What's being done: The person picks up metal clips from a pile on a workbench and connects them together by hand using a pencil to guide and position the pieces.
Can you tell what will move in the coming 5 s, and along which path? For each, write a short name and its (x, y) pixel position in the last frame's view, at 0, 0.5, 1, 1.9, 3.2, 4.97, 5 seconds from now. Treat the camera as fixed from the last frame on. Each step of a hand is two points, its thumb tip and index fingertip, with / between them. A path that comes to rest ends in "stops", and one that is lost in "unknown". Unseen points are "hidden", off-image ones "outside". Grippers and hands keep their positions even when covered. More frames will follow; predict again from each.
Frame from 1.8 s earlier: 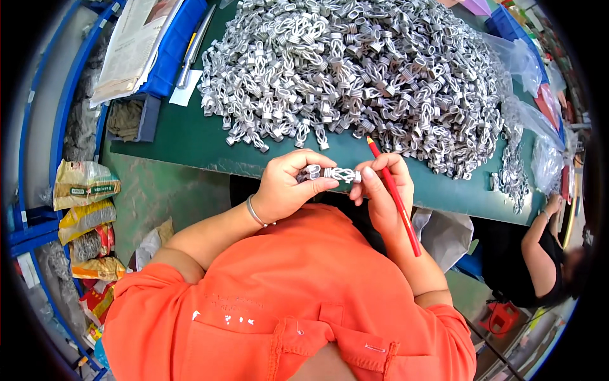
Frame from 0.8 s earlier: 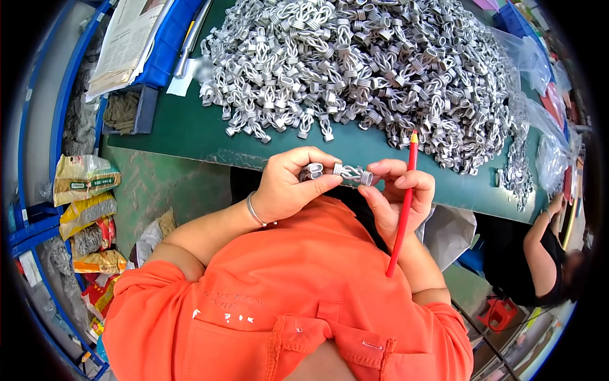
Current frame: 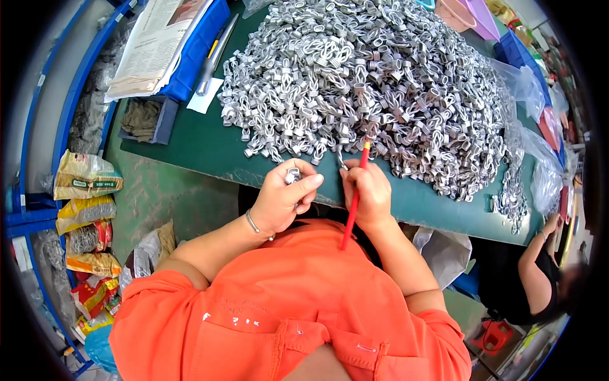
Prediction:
red pencil: (356, 195) (392, 207) (391, 211) (345, 183) (357, 200) (389, 208) (390, 208)
bunch of metal clips: (293, 176) (305, 179) (306, 185) (274, 175) (281, 191) (295, 186) (296, 185)
silver metal clip: (342, 161) (340, 184) (346, 185) hidden hidden hidden hidden
left hand: (316, 179)/(313, 176) (329, 184)/(333, 173) (334, 194)/(338, 180) (298, 176)/(299, 164) (293, 172)/(300, 171) (321, 195)/(324, 181) (322, 194)/(324, 181)
right hand: (344, 175)/(351, 174) (361, 186)/(374, 184) (354, 199)/(380, 190) (329, 170)/(336, 165) (325, 186)/(339, 188) (350, 199)/(377, 191) (350, 199)/(378, 193)

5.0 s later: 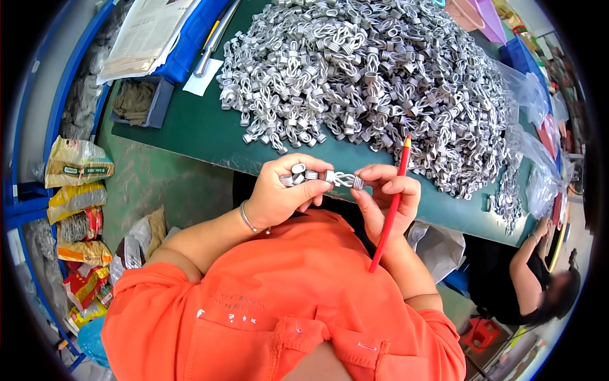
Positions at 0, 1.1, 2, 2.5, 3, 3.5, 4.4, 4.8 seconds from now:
red pencil: (395, 203) (393, 198) (401, 205) (364, 153) (393, 185) (389, 195) (325, 201) (445, 217)
bunch of metal clips: (298, 175) (308, 167) (307, 175) (306, 183) (312, 171) (309, 176) (399, 196) (437, 204)
silver metal clip: hidden (344, 171) (355, 180) hidden hidden hidden hidden hidden
silver metal clip: hidden hidden hidden hidden (346, 162) (345, 179) hidden hidden
left hand: (325, 185)/(328, 172) (334, 177)/(333, 162) (333, 182)/(335, 174) (326, 174)/(324, 174) (334, 171)/(339, 164) (335, 186)/(337, 171) (289, 122)/(358, 149) (368, 144)/(407, 186)
right hand: (354, 192)/(384, 187) (364, 172)/(377, 173) (361, 192)/(395, 189) (346, 137)/(358, 132) (361, 167)/(380, 170) (364, 178)/(377, 174) (315, 199)/(313, 189) (423, 190)/(435, 188)

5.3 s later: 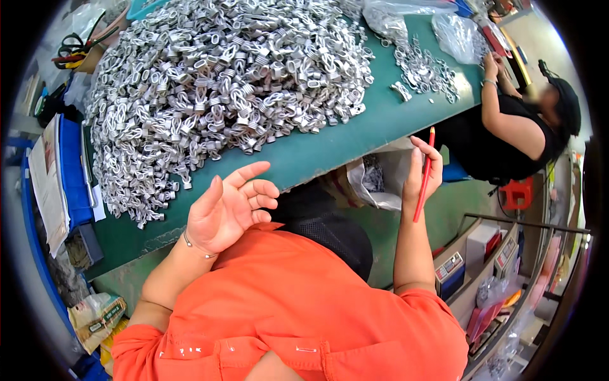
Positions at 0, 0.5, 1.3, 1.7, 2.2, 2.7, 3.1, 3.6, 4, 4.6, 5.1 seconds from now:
red pencil: (425, 174) (376, 145) (300, 178) (280, 189) (272, 202) (286, 129) (296, 152) (273, 184) (279, 188) (276, 122) (272, 177)
bunch of metal clips: hidden hidden hidden hidden hidden hidden hidden (199, 200) (203, 200) (215, 204) (203, 194)
silver metal clip: hidden (353, 119) (248, 195) (234, 199) (225, 192) (218, 192) (213, 192) hidden hidden hidden hidden
silver metal clip: hidden hidden hidden hidden hidden hidden (241, 133) (230, 182) (232, 181) hidden hidden
left hand: (211, 172)/(266, 165) (243, 198)/(252, 176) (237, 209)/(233, 194) (224, 213)/(218, 198) (210, 197)/(218, 187) (223, 194)/(224, 198) (229, 185)/(232, 175) (222, 198)/(217, 181) (217, 190)/(220, 178) (209, 180)/(219, 176) (218, 189)/(217, 178)
right hand: (415, 148)/(418, 144) (360, 126)/(367, 124) (273, 172)/(280, 160) (252, 195)/(260, 176) (234, 204)/(244, 198) (254, 111)/(269, 99) (257, 135)/(277, 124) (243, 184)/(253, 175) (241, 190)/(259, 177) (268, 102)/(258, 99) (240, 175)/(249, 169)

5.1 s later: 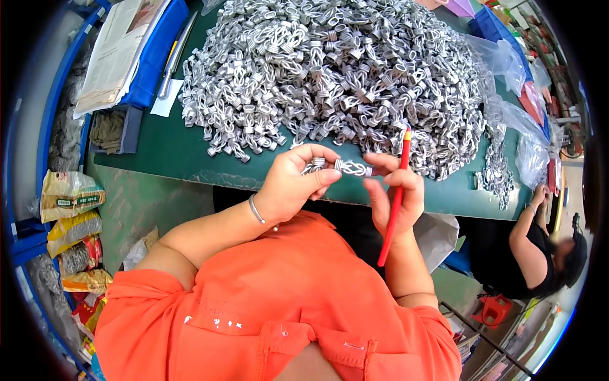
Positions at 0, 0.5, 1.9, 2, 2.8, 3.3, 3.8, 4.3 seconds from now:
red pencil: (398, 196) (393, 203) (389, 203) (389, 204) (394, 199) (412, 178) (396, 204) (390, 199)
bunch of metal clips: (315, 167) (311, 173) (315, 175) (317, 179) (318, 190) (313, 181) (316, 174) (314, 184)
silver metal clip: hidden hidden hidden hidden hidden hidden (359, 174) (351, 186)
left hand: (336, 173)/(336, 162) (337, 185)/(339, 169) (336, 185)/(340, 172) (337, 189)/(342, 175) (334, 175)/(341, 171) (335, 177)/(335, 175) (339, 182)/(342, 167) (338, 193)/(339, 176)
right hand: (368, 175)/(384, 177) (356, 187)/(383, 181) (360, 191)/(379, 182) (358, 191)/(381, 182) (371, 171)/(390, 178) (400, 149)/(413, 156) (371, 185)/(393, 184) (360, 188)/(380, 183)

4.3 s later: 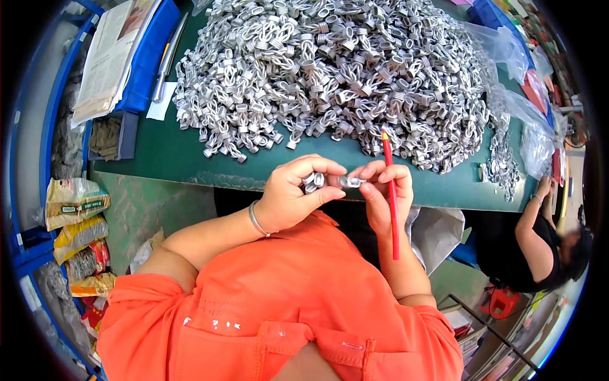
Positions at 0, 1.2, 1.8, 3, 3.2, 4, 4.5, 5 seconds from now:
red pencil: (392, 194) (402, 170) (399, 192) (395, 169) (400, 178) (396, 207) (385, 165) (398, 200)
bunch of metal clips: (313, 182) (309, 171) (308, 171) (305, 185) (308, 180) (309, 177) (301, 180) (310, 178)
silver metal clip: hidden hidden hidden (379, 141) (377, 146) (348, 176) hidden hidden
silver metal clip: hidden hidden hidden hidden hidden hidden (372, 146) (350, 171)
left hand: (338, 190)/(339, 172) (330, 179)/(324, 170) (333, 180)/(332, 166) (324, 171)/(324, 174) (331, 175)/(328, 171) (333, 182)/(336, 166) (317, 170)/(319, 165) (332, 174)/(336, 160)
right hand: (361, 184)/(382, 178) (393, 145)/(404, 149) (376, 167)/(391, 168) (388, 152)/(396, 152) (385, 155)/(396, 154) (357, 195)/(391, 189) (373, 155)/(385, 152) (374, 173)/(389, 173)

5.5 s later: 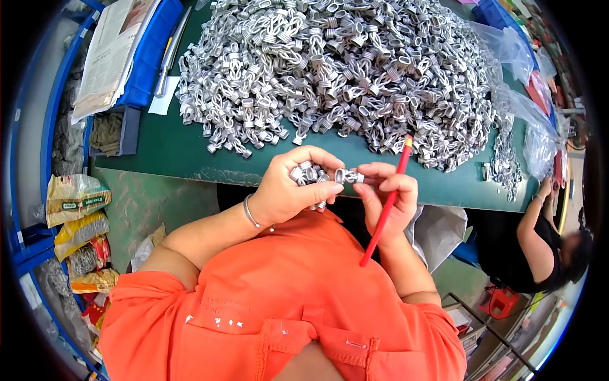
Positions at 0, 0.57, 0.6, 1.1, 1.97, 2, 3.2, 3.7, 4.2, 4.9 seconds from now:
red pencil: (390, 201) (364, 157) (360, 155) (384, 178) (392, 195) (392, 195) (387, 168) (379, 187) (378, 190) (374, 194)
bunch of metal clips: (309, 179) (293, 185) (292, 185) (298, 172) (295, 177) (295, 177) (305, 174) stops
silver metal clip: hidden (349, 131) (348, 130) (339, 156) (338, 172) (339, 172) hidden hidden hidden hidden
silver metal clip: hidden hidden hidden hidden hidden hidden (343, 134) (335, 164) (331, 170) (330, 172)
left hand: (336, 187)/(339, 168) (299, 158)/(308, 154) (299, 160)/(307, 156) (319, 172)/(319, 152) (317, 180)/(318, 166) (318, 179)/(319, 165) (321, 167)/(321, 154) (324, 170)/(321, 156) (324, 173)/(323, 158) (324, 176)/(321, 163)
right hand: (357, 186)/(382, 182) (353, 146)/(360, 143) (353, 145)/(357, 140) (353, 155)/(370, 156) (347, 183)/(385, 177) (347, 183)/(385, 177) (358, 140)/(374, 143) (354, 164)/(366, 165) (348, 172)/(361, 171) (344, 177)/(361, 173)

